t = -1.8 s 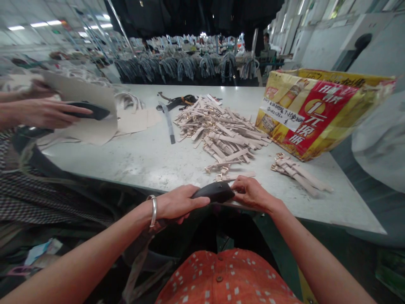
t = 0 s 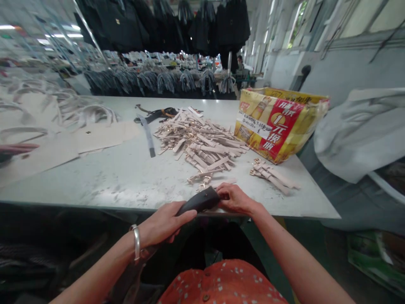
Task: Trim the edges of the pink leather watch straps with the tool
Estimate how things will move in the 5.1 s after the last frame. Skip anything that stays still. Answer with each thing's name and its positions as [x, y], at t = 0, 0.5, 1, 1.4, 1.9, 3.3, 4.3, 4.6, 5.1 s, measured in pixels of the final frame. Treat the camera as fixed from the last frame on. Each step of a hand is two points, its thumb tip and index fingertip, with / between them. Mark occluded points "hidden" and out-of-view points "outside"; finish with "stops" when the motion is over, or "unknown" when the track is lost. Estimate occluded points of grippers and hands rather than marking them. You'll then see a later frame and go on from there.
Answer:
black electric trimmer: [197, 203] [177, 213] [173, 219] [172, 224] [179, 224] [190, 203] [182, 211] [187, 206] [191, 203]
pink leather strap with gold clasp: [221, 199] [264, 171] [269, 181] stops
pink leather strap with gold clasp: [219, 182] [219, 182] [219, 182] [210, 188] [209, 201] [216, 202] [214, 203] [216, 202] [218, 200]
left hand: [197, 212]/[190, 220] [172, 231]/[172, 224] [167, 236]/[169, 231] [165, 240]/[164, 229] [171, 240]/[170, 229] [190, 210]/[183, 218] [181, 220]/[175, 225] [184, 214]/[178, 221] [189, 211]/[182, 219]
right hand: [219, 204]/[214, 202] [257, 173]/[260, 169] [244, 175]/[244, 164] [207, 193]/[206, 190] [208, 203]/[202, 199] [218, 201]/[211, 196] [218, 203]/[217, 203] [217, 202]/[212, 198] [217, 202]/[211, 198]

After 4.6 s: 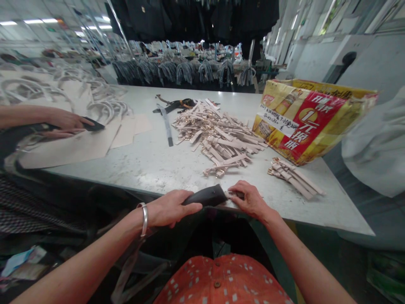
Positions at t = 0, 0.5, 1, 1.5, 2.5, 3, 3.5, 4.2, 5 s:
black electric trimmer: [204, 198] [208, 196] [210, 193] [207, 203] [220, 195] [212, 196] [207, 197] [202, 191] [207, 193]
pink leather strap with gold clasp: [230, 197] [232, 196] [233, 196] [233, 196] [242, 189] [235, 196] [232, 196] [224, 197] [236, 196]
left hand: [202, 206]/[194, 211] [206, 203]/[197, 209] [206, 202]/[198, 209] [204, 215]/[195, 213] [220, 204]/[210, 203] [212, 204]/[201, 210] [206, 205]/[197, 211] [202, 200]/[192, 208] [206, 201]/[197, 207]
right hand: [232, 198]/[227, 193] [232, 198]/[226, 193] [233, 198]/[227, 193] [236, 198]/[229, 189] [242, 195]/[233, 178] [241, 195]/[232, 187] [239, 197]/[233, 193] [232, 199]/[224, 198] [234, 199]/[231, 188]

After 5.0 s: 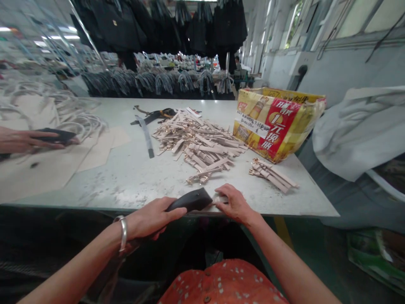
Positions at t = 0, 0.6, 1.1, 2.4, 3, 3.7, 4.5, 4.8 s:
black electric trimmer: [189, 202] [180, 200] [163, 207] [172, 206] [176, 206] [183, 206] [189, 204] [174, 200]
pink leather strap with gold clasp: [219, 200] [240, 183] [264, 187] stops
pink leather strap with gold clasp: [205, 174] [205, 174] [205, 174] [207, 198] [207, 197] [210, 197] [215, 196] [208, 189]
left hand: [187, 210]/[180, 218] [178, 212]/[174, 218] [159, 222]/[156, 228] [170, 216]/[165, 224] [175, 215]/[169, 220] [183, 217]/[174, 215] [188, 214]/[181, 217] [172, 211]/[166, 219]
right hand: [218, 204]/[214, 194] [240, 186]/[241, 183] [215, 176]/[212, 169] [209, 200]/[204, 199] [209, 199]/[203, 200] [208, 199]/[204, 200] [212, 198]/[206, 199] [216, 191]/[206, 190]

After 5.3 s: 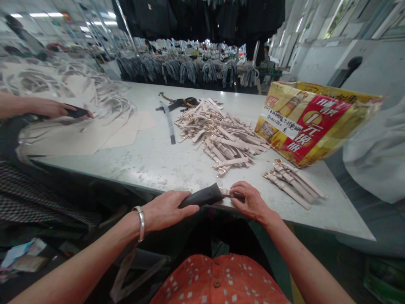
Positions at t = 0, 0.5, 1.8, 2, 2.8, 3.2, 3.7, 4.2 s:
black electric trimmer: [201, 198] [204, 194] [200, 188] [203, 191] [211, 192] [216, 186] [219, 188] [212, 182]
pink leather strap with gold clasp: [228, 193] [229, 194] [227, 192] [228, 193] [232, 197] [230, 195] [237, 195] [231, 192]
left hand: [200, 207]/[192, 211] [202, 201]/[191, 205] [199, 195]/[192, 198] [200, 198]/[192, 201] [209, 199]/[199, 204] [216, 194]/[205, 198] [219, 196]/[206, 199] [211, 191]/[201, 197]
right hand: [235, 199]/[230, 196] [232, 195]/[228, 193] [236, 196]/[232, 195] [236, 196]/[232, 195] [235, 195]/[231, 192] [233, 195]/[232, 184] [239, 198]/[231, 181] [234, 198]/[229, 179]

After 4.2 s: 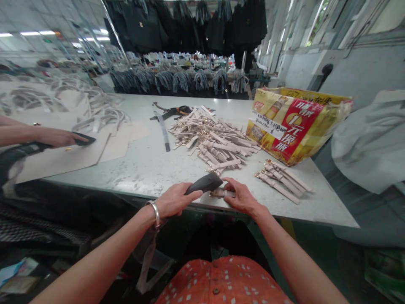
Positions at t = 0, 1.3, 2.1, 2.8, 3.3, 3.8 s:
black electric trimmer: [204, 184] [178, 208] [186, 211] [195, 203] [198, 198] [207, 195]
pink leather strap with gold clasp: [223, 193] [281, 191] stops
pink leather strap with gold clasp: hidden [215, 171] [221, 194] [224, 195] [224, 195] [226, 198]
left hand: [202, 193]/[194, 200] [174, 221]/[174, 226] [184, 223]/[183, 222] [193, 211]/[187, 214] [197, 206]/[189, 210] [205, 204]/[197, 203]
right hand: [227, 199]/[221, 181] [213, 165]/[210, 160] [222, 197]/[214, 193] [225, 199]/[220, 190] [229, 200]/[224, 193] [228, 199]/[222, 195]

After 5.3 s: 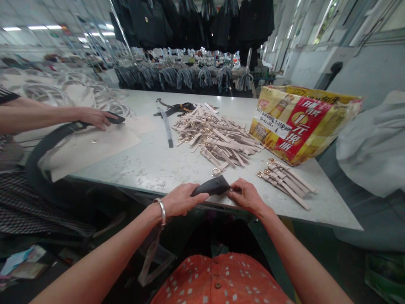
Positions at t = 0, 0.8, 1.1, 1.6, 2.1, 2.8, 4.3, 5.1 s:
black electric trimmer: [210, 187] [205, 192] [203, 188] [205, 186] [202, 190] [200, 190] [204, 200] [218, 197]
left hand: [209, 195]/[201, 202] [204, 200]/[194, 205] [201, 195]/[192, 201] [202, 193]/[193, 198] [199, 196]/[191, 200] [198, 194]/[189, 200] [201, 208]/[195, 205] [214, 210]/[206, 204]
right hand: [232, 194]/[229, 191] [234, 195]/[231, 193] [235, 194]/[230, 191] [231, 193]/[229, 193] [228, 189]/[229, 193] [230, 198]/[226, 190] [235, 198]/[230, 195] [239, 195]/[232, 181]

